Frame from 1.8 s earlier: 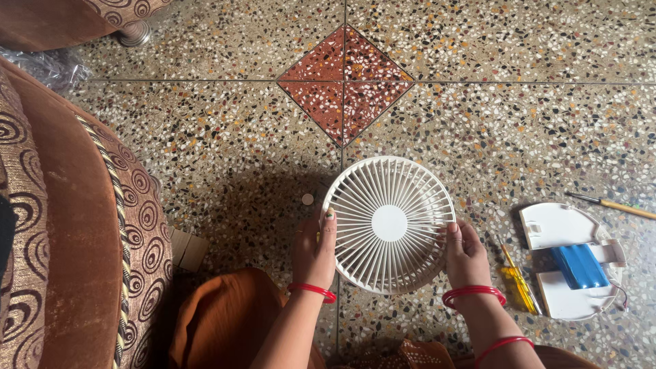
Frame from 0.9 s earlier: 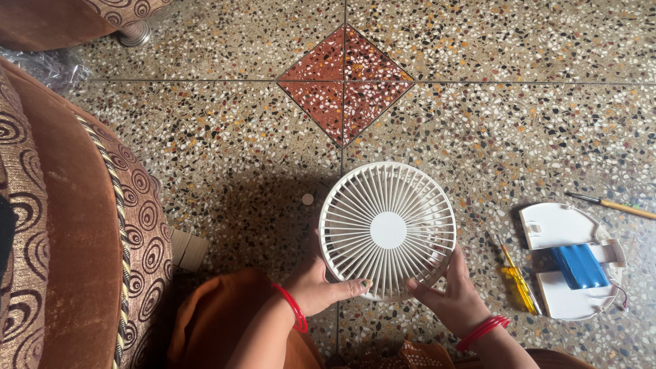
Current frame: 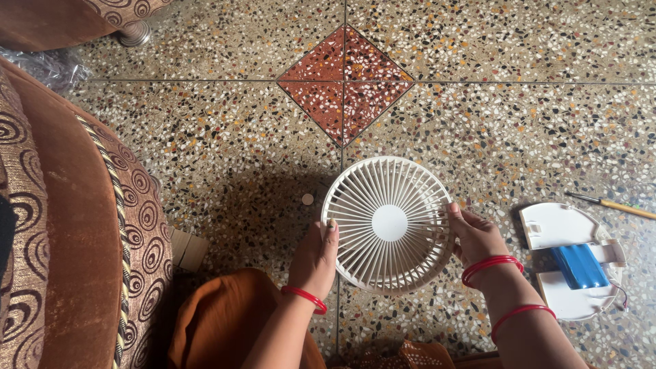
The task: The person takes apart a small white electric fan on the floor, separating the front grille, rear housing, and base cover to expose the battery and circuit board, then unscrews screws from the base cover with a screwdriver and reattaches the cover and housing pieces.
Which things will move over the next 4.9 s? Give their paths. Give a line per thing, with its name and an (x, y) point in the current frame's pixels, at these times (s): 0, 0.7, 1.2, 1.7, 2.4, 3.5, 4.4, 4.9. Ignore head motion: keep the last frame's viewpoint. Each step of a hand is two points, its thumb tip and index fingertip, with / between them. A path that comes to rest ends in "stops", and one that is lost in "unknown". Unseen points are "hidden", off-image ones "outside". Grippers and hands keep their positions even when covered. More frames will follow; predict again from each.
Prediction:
small white electric fan: (388, 223) (388, 225) (389, 226) (388, 225) (420, 208) (430, 192) stops
left hand: (332, 224)/(334, 238) (331, 224)/(328, 209) (332, 226)/(329, 201) (330, 228)/(323, 203) (354, 237)/(305, 194) (354, 233)/(335, 198) (407, 239)/(392, 205) (354, 257)/(358, 218)
right hand: (454, 206)/(441, 210) (446, 198)/(445, 181) (350, 205)/(378, 163) (353, 229)/(374, 187) (400, 266)/(446, 210) (448, 258)/(514, 221) (472, 251)/(534, 219) (399, 261)/(441, 224)

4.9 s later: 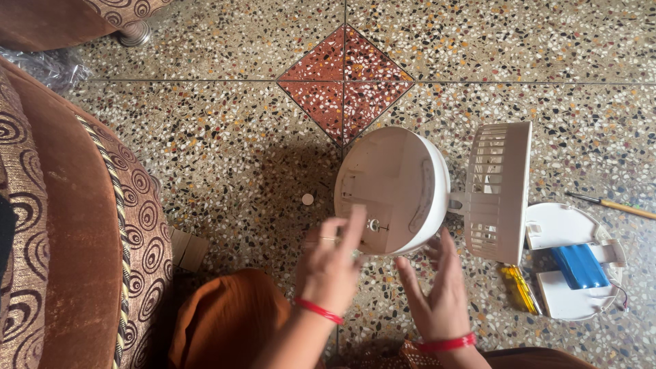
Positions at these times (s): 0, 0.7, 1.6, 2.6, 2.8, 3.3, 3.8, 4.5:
small white electric fan: (436, 193) (435, 189) (421, 189) (399, 187) (414, 192) (458, 190) (457, 187) (415, 201)
green circuit board: (329, 230) (322, 217) (349, 242) (351, 277) (351, 277) (351, 277) (430, 283) (431, 274)
left hand: (354, 256)/(359, 218) (318, 237)/(311, 229) (351, 234)/(321, 210) (287, 229)/(302, 235) (310, 235)/(324, 241) (368, 262)/(373, 287) (355, 234)/(348, 220) (347, 270)/(332, 259)
right hand: (400, 260)/(441, 224) (395, 237)/(424, 219) (419, 255)/(440, 212) (408, 239)/(409, 220) (424, 239)/(422, 225) (473, 237)/(467, 231) (413, 293)/(431, 259) (423, 285)/(438, 248)

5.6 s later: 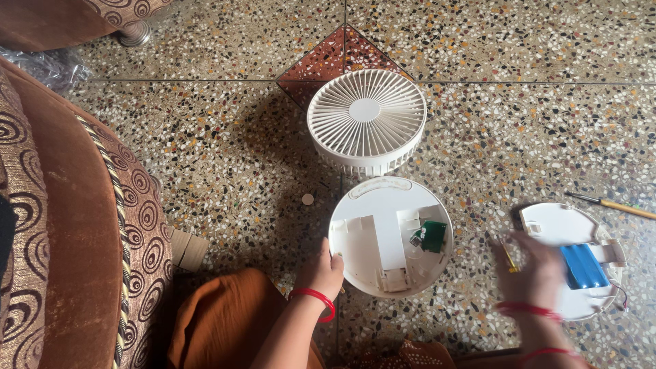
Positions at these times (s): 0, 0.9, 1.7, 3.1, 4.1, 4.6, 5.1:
blue battery pack: (582, 266) (542, 245) (357, 249) (362, 246) (358, 244) (361, 247) (367, 249)
left hand: (338, 251)/(326, 236) (341, 255)/(332, 245) (338, 241)/(340, 246) (381, 259)/(336, 238) (373, 261)/(337, 238) (372, 256)/(333, 238) (368, 258)/(344, 246)
right hand: (500, 248)/(509, 239) (515, 257)/(567, 232) (357, 263)/(372, 233) (378, 281)/(384, 267) (382, 264)/(358, 225) (367, 270)/(368, 224) (438, 258)/(436, 251)

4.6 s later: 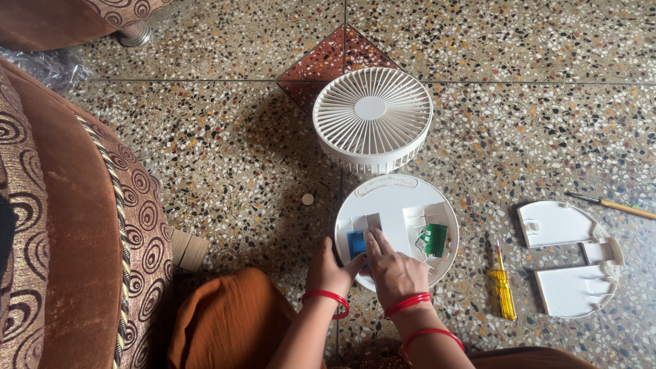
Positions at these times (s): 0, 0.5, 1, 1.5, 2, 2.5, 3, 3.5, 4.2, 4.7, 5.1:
white plastic base cover: (572, 260) (572, 260) (572, 260) (571, 255) (556, 257) (564, 216) (429, 244) (403, 247) stops
left hand: (371, 255)/(331, 237) (367, 257)/(342, 246) (352, 236)/(337, 240) (331, 237)/(320, 231) (331, 238)/(324, 233) (328, 230)/(325, 231) (336, 234)/(345, 212) (371, 253)/(349, 238) (360, 242)/(331, 242) (362, 245)/(330, 212) (358, 257)/(328, 225)
right hand: (365, 269)/(367, 224) (436, 257)/(434, 250) (482, 276)/(516, 263) (509, 276)/(545, 253) (510, 277)/(517, 271) (549, 244)/(543, 245) (488, 228)/(492, 202) (444, 250)/(468, 226) (450, 250)/(462, 233) (453, 253)/(464, 227) (452, 247)/(461, 223)

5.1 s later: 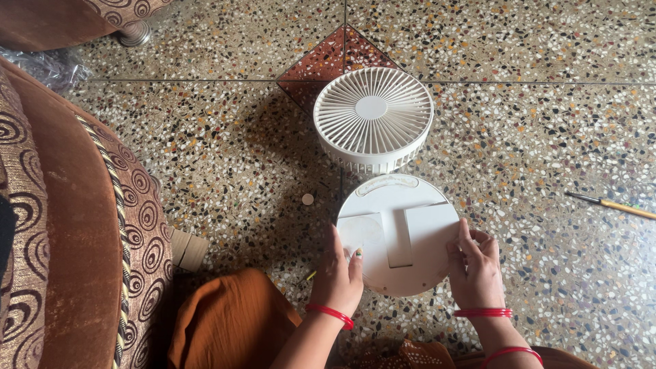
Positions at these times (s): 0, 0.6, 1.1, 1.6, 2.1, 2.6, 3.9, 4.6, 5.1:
left hand: (357, 256)/(327, 225) (370, 251)/(333, 206) (368, 250)/(343, 239) (370, 225)/(324, 217) (375, 220)/(347, 217) (373, 219)/(347, 217) (374, 212)/(338, 201) (362, 246)/(331, 228) (329, 260)/(327, 255)
right hand: (451, 246)/(459, 222) (439, 247)/(456, 219) (442, 244)/(438, 243) (442, 222)/(448, 225) (417, 209)/(432, 216) (414, 210)/(433, 218) (402, 212)/(454, 207) (415, 263)/(455, 245) (415, 263)/(452, 246)

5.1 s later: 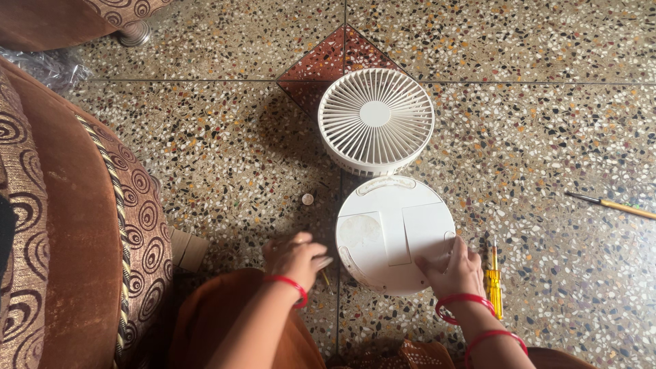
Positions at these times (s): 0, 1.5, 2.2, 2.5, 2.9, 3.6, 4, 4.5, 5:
small thin yellow screwdriver: (325, 276) (523, 264) (483, 258) (497, 259) (558, 245) (539, 246) (539, 246) (542, 244) (502, 246)
left hand: (327, 260)/(326, 255) (395, 287)/(360, 211) (394, 285)/(360, 213) (391, 284)/(360, 213) (391, 287)/(360, 212) (394, 294)/(363, 214) (394, 291)/(363, 214) (394, 292)/(362, 214) (383, 282)/(361, 216)
right hand: (414, 262)/(451, 246) (510, 259)/(519, 250) (479, 259)/(485, 249) (493, 259)/(504, 252) (540, 251)/(553, 251) (517, 246)/(534, 245) (518, 245)/(531, 246) (522, 242)/(531, 247) (484, 250)/(488, 248)

